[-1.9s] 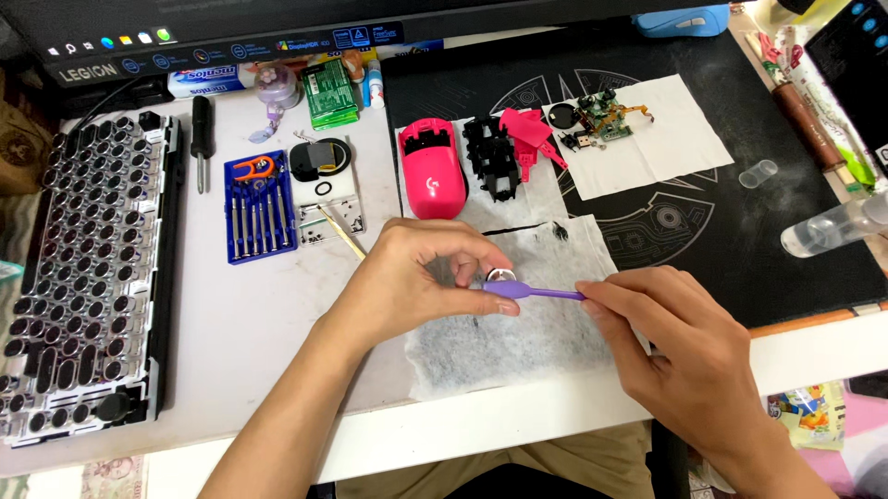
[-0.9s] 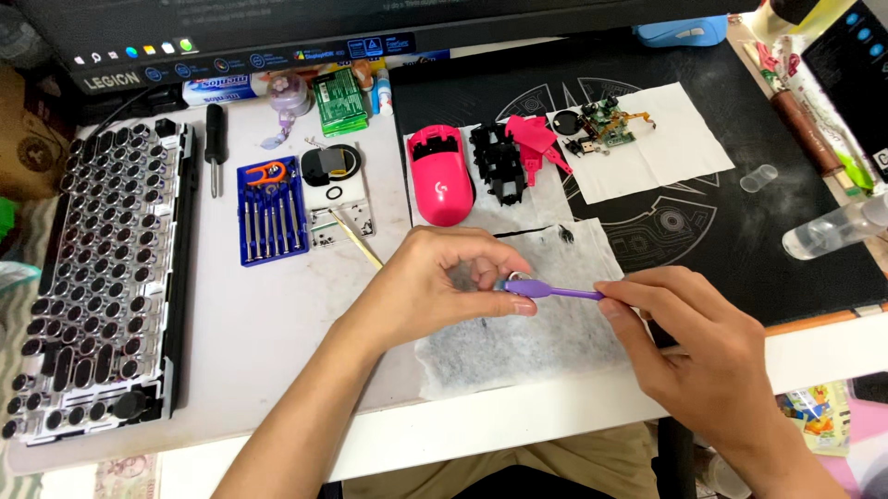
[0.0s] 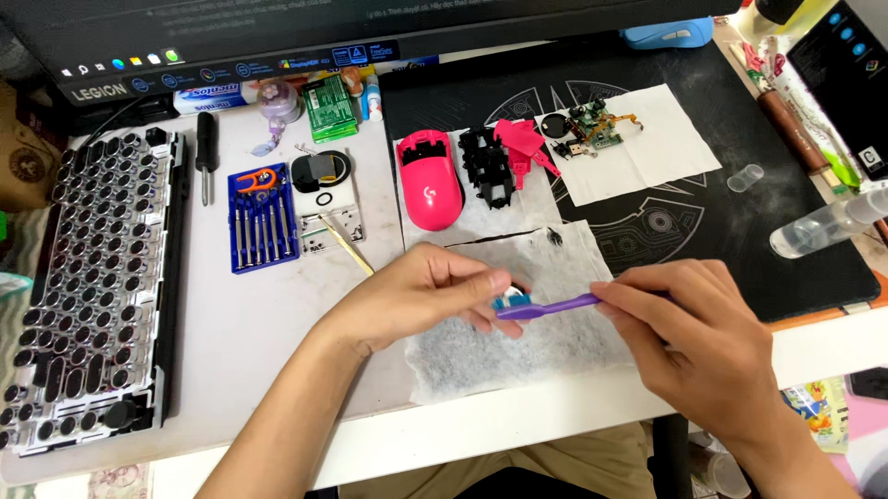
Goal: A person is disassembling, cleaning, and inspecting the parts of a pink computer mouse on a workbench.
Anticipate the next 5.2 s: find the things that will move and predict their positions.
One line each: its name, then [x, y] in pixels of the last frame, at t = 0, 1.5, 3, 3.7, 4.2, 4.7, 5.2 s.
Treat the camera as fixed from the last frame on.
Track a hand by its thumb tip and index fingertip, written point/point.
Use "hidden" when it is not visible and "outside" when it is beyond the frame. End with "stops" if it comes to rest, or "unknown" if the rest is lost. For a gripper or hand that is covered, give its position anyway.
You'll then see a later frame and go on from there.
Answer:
purple toothbrush: [586, 299] [653, 247] [695, 251] stops
mouse scroll wheel: [513, 292] [503, 283] [511, 290] [537, 270] [525, 292] stops
left hand: [507, 284]/[527, 301] [493, 285]/[503, 286] [521, 316]/[519, 262] [465, 264]/[479, 241] [530, 318]/[527, 278] [535, 313]/[524, 282] [531, 319]/[519, 288]
right hand: [601, 297]/[598, 291] [677, 249]/[671, 240] [535, 298]/[528, 292] [557, 270]/[553, 274] [545, 296]/[537, 292] [606, 299]/[617, 288] [569, 288]/[560, 272]

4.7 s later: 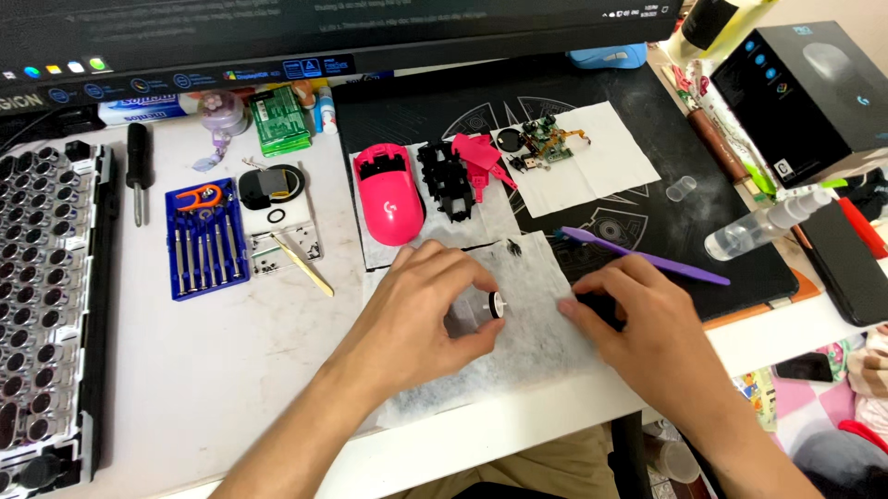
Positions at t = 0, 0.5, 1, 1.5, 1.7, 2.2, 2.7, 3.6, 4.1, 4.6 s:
mouse scroll wheel: [497, 305] [493, 302] [488, 312] [492, 304] [495, 302] [488, 298] [478, 295] [487, 288] [492, 300] [490, 295]
stained white wet wipe: [488, 333] [471, 335] [456, 342] [455, 342] [455, 341] [446, 344] stops
left hand: [501, 326]/[489, 296] [496, 331]/[483, 301] [491, 331]/[491, 303] [495, 328]/[490, 297] [494, 322]/[500, 285] [492, 319]/[486, 292] [482, 310]/[456, 306] [488, 296]/[477, 310] [489, 319]/[486, 321] [492, 315]/[488, 315]
right hand: [566, 307]/[575, 296] [532, 300]/[522, 285] [508, 314]/[503, 317] [509, 306]/[504, 312] [505, 301]/[501, 294] [505, 304]/[503, 311] [512, 296]/[513, 305] [512, 303]/[510, 299] stops

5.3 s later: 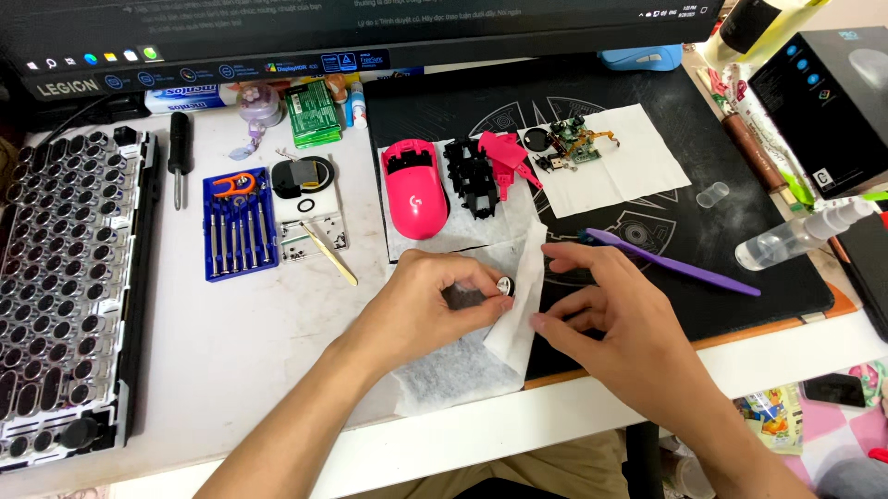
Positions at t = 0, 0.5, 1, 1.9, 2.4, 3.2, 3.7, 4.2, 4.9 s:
mouse scroll wheel: [505, 286] [503, 282] [503, 281] [503, 249] [471, 131] [473, 132] [467, 140] stops
stained white wet wipe: [465, 338] [462, 338] [507, 313] stops
left hand: [509, 305]/[500, 309] [505, 300]/[495, 304] [509, 301]/[495, 306] [504, 268]/[496, 258] [475, 248]/[482, 241] [488, 262]/[493, 259] [493, 266]/[494, 266] stops
right hand: [541, 323]/[541, 258] [485, 381]/[488, 342] [601, 317]/[658, 354] [521, 264]/[514, 263] [483, 130]/[479, 129] [483, 119]/[475, 123] [555, 115]/[551, 113] [530, 141]/[521, 127] [553, 117]/[529, 108]

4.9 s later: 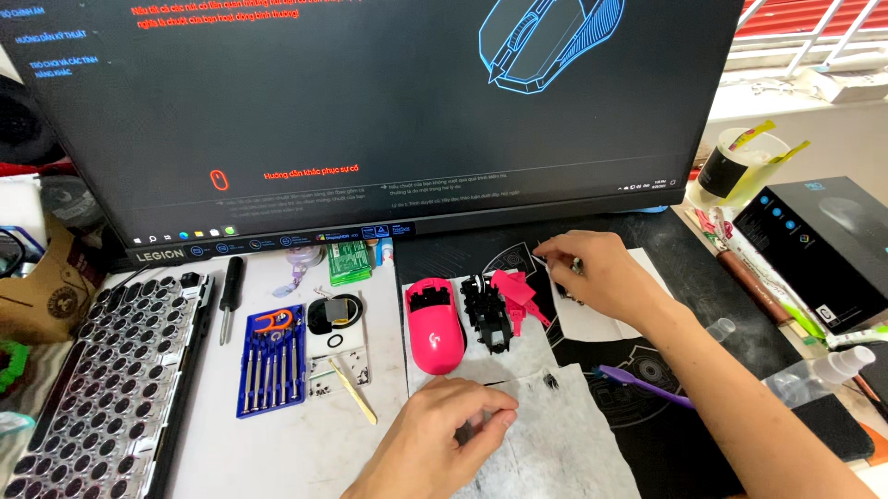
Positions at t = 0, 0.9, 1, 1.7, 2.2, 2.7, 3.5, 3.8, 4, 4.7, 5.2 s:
left hand: [507, 419]/[514, 411] [577, 347]/[558, 322] [578, 350]/[558, 323] [575, 346]/[556, 322] [578, 338]/[562, 315] [584, 339]/[563, 311] [542, 280]/[540, 276] [541, 287]/[545, 262] [538, 284]/[544, 260] [546, 269]/[546, 264] [515, 236]/[513, 232]
right hand: [556, 264]/[534, 256] [554, 281]/[536, 274] [557, 278]/[541, 272] [552, 268]/[538, 263] [550, 274]/[539, 271] [547, 266]/[536, 266] [572, 265]/[563, 262] [573, 281]/[566, 279] [574, 284]/[569, 283] [564, 291]/[569, 300] [560, 290]/[567, 298]

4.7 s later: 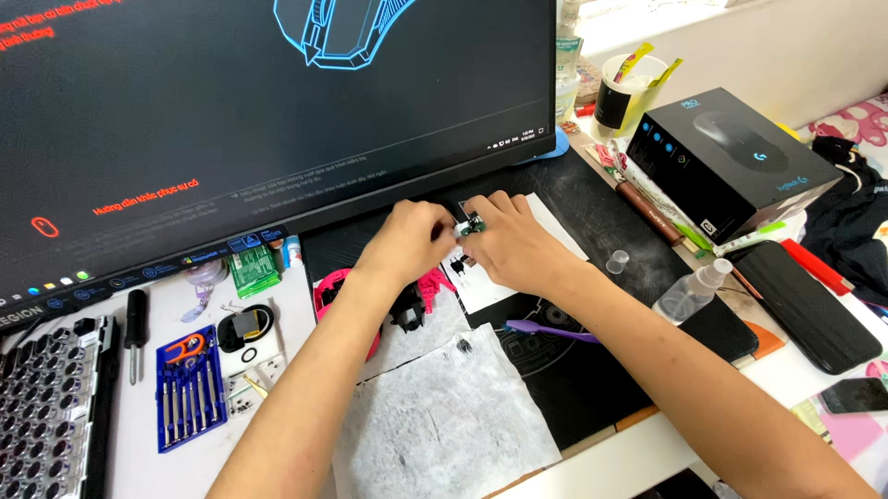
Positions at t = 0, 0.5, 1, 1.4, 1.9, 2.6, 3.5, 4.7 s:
round black cover disc: hidden hidden [422, 216] [424, 221] [410, 254] [380, 321] [360, 383] [377, 392]
left hand: [449, 235]/[452, 229] [421, 206]/[420, 202] [406, 223]/[412, 206] [424, 229]/[418, 208] [425, 223]/[419, 203] [376, 342]/[366, 292] [361, 405]/[365, 360] [366, 411]/[369, 368]
right hand: [472, 252]/[481, 259] [469, 252]/[480, 257] [458, 234]/[458, 229] [444, 229]/[443, 222] [444, 240]/[452, 242] [452, 268]/[449, 263] [374, 400]/[366, 395] [392, 379]/[390, 374]

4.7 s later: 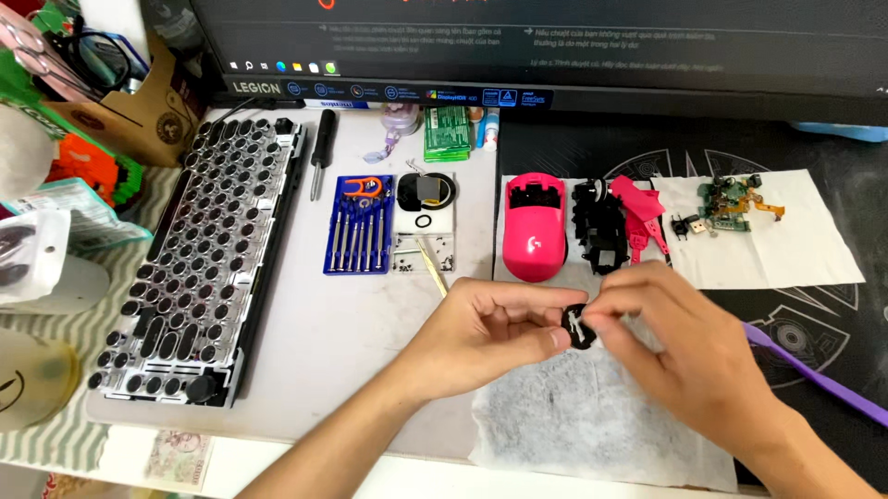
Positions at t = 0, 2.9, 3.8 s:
left hand: [565, 341]/[583, 298] [571, 325]/[613, 304] [566, 316]/[593, 329]
right hand: [599, 320]/[597, 313] outside [594, 319]/[581, 331]

